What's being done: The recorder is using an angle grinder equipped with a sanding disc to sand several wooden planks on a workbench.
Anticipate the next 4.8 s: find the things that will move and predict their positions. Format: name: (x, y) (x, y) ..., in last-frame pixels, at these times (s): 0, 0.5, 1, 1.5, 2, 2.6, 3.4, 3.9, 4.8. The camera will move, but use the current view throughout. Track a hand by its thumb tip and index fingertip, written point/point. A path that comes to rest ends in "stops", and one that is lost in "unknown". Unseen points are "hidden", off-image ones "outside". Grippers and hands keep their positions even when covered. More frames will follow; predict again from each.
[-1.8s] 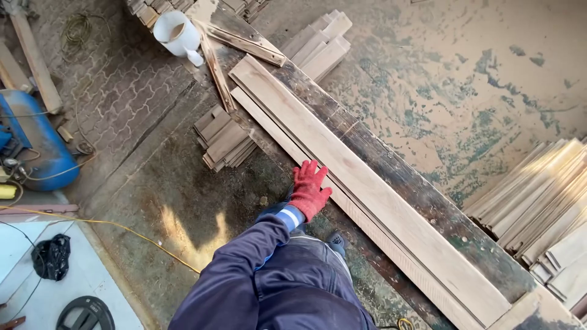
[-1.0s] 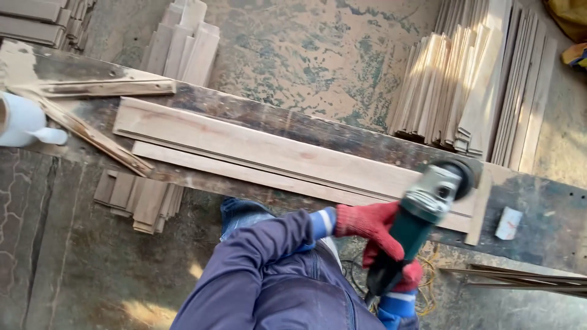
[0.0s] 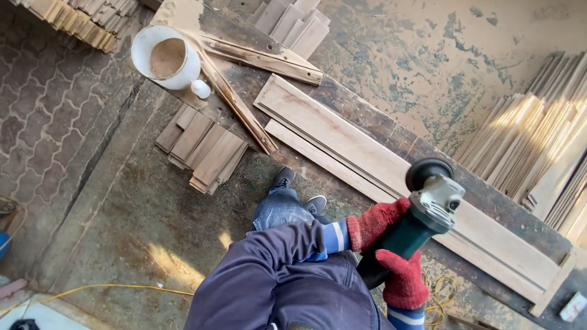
green angle grinder with sanding disc: (415, 223) (392, 205) (377, 195) (372, 194) (363, 187) (350, 175) (314, 155) (300, 147) (295, 150)
left hand: (406, 226)/(415, 220) (407, 233)/(405, 212) (386, 213)/(386, 201) (379, 211)/(381, 202) (372, 202)/(373, 193) (360, 193)/(359, 182) (329, 170)/(326, 161) (315, 158)/(312, 151) (302, 157)/(309, 154)
right hand: (382, 259)/(388, 231) (364, 260)/(373, 243) (342, 238)/(354, 230) (338, 233)/(349, 225) (337, 226)/(345, 219) (322, 216)/(333, 210) (287, 196)/(302, 194) (277, 191)/(294, 187) (275, 198)/(294, 191)

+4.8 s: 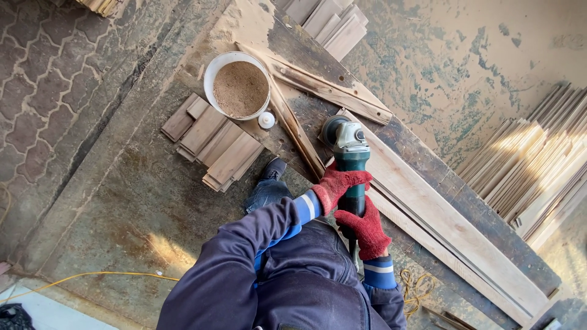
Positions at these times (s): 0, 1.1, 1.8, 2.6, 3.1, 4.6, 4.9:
green angle grinder with sanding disc: (350, 164) (359, 168) (358, 170) (421, 215) (428, 216) (365, 170) (402, 200)
left hand: (356, 172)/(358, 167) (377, 182)/(366, 175) (376, 182)/(368, 177) (434, 231)/(427, 221) (441, 235)/(434, 224) (382, 183)/(370, 172) (418, 217)/(404, 201)
right hand: (332, 214)/(347, 206) (340, 218)/(352, 211) (339, 221)/(353, 214) (386, 247)/(389, 242) (393, 247)/(395, 241) (337, 213)/(351, 210) (366, 232)/(376, 231)

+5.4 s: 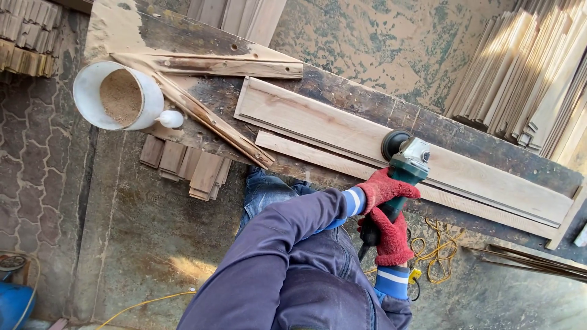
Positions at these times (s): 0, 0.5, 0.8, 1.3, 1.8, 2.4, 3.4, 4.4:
green angle grinder with sanding disc: (401, 177) (361, 166) (327, 158) (274, 151) (302, 161) (396, 188) (326, 163) (320, 156)
left hand: (419, 197)/(406, 179) (378, 185)/(368, 167) (343, 173)/(335, 160) (290, 159)/(286, 154) (318, 173)/(315, 164) (409, 204)/(396, 186) (346, 178)/(337, 164) (339, 164)/(330, 154)
right hand: (372, 209)/(378, 210) (333, 204)/(344, 203) (301, 202)/(316, 195) (266, 200)/(284, 187) (283, 210)/(303, 192) (355, 221)/(367, 220) (295, 209)/(310, 201) (300, 204)/(316, 196)

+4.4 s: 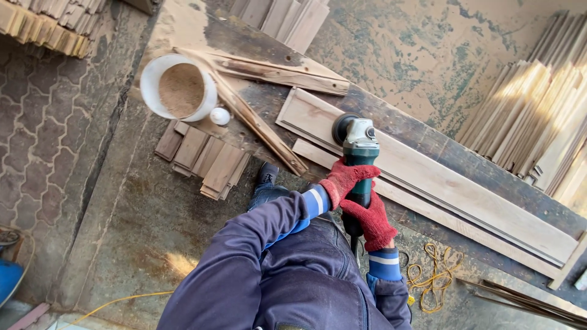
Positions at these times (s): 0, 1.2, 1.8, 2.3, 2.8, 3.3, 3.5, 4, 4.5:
green angle grinder with sanding disc: (360, 160) (371, 158) (316, 141) (373, 163) (415, 189) (346, 145) (326, 137) (405, 182) (345, 151)
left hand: (377, 170)/(365, 161) (391, 173)/(378, 160) (334, 153)/(333, 146) (394, 172)/(380, 162) (430, 205)/(416, 189) (368, 155)/(357, 145) (348, 142)/(338, 138) (419, 195)/(406, 181) (368, 161)/(357, 153)
right hand: (337, 204)/(351, 198) (341, 197)/(354, 193) (305, 185)/(320, 177) (352, 201)/(364, 200) (388, 217)/(392, 220) (333, 186)/(345, 185) (317, 186)/(331, 183) (374, 216)/(381, 217) (331, 197)/(346, 192)

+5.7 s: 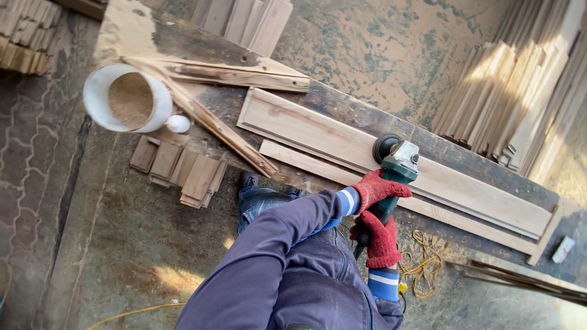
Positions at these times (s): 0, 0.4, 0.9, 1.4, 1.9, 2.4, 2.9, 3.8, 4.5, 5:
green angle grinder with sanding disc: (393, 179) (333, 160) (267, 156) (345, 171) (372, 183) (295, 161) (354, 180) (325, 170) (311, 160) (391, 190)
left hand: (412, 195)/(394, 178) (352, 174)/(342, 161) (290, 157)/(284, 153) (364, 181)/(353, 171) (391, 200)/(378, 186) (320, 166)/(310, 163) (373, 193)/(361, 181) (344, 184)/(333, 174) (331, 167)/(320, 160) (407, 201)/(397, 190)
right hand: (364, 212)/(370, 213) (316, 205)/(328, 200) (266, 208)/(283, 195) (324, 217)/(337, 211) (347, 220)/(355, 221) (287, 213)/(304, 201) (328, 227)/(343, 222) (308, 217)/(321, 211) (296, 213)/(313, 205) (367, 225)/(371, 225)

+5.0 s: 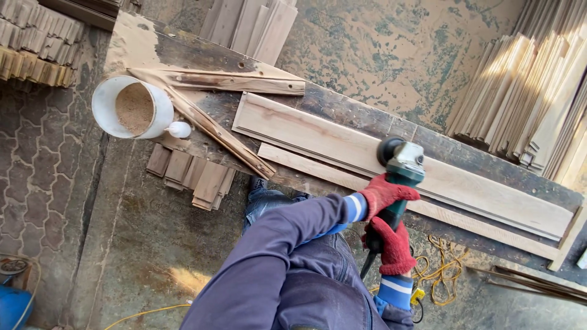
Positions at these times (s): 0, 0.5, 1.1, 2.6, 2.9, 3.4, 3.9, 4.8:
green angle grinder with sanding disc: (398, 182) (360, 167) (281, 139) (281, 150) (314, 153) (405, 194) (346, 178) (291, 163)
left hand: (414, 194)/(405, 182) (375, 183)/(373, 174) (299, 139)/(296, 138) (299, 153)/(294, 150) (333, 158)/(326, 153) (425, 212)/(408, 192) (359, 192)/(358, 185) (309, 167)/(305, 163)
right hand: (373, 219)/(379, 219) (345, 211)/(349, 205) (276, 190)/(295, 184) (274, 202)/(293, 195) (300, 202)/(316, 198) (371, 224)/(376, 226) (331, 221)/(334, 215) (278, 218)/(297, 208)

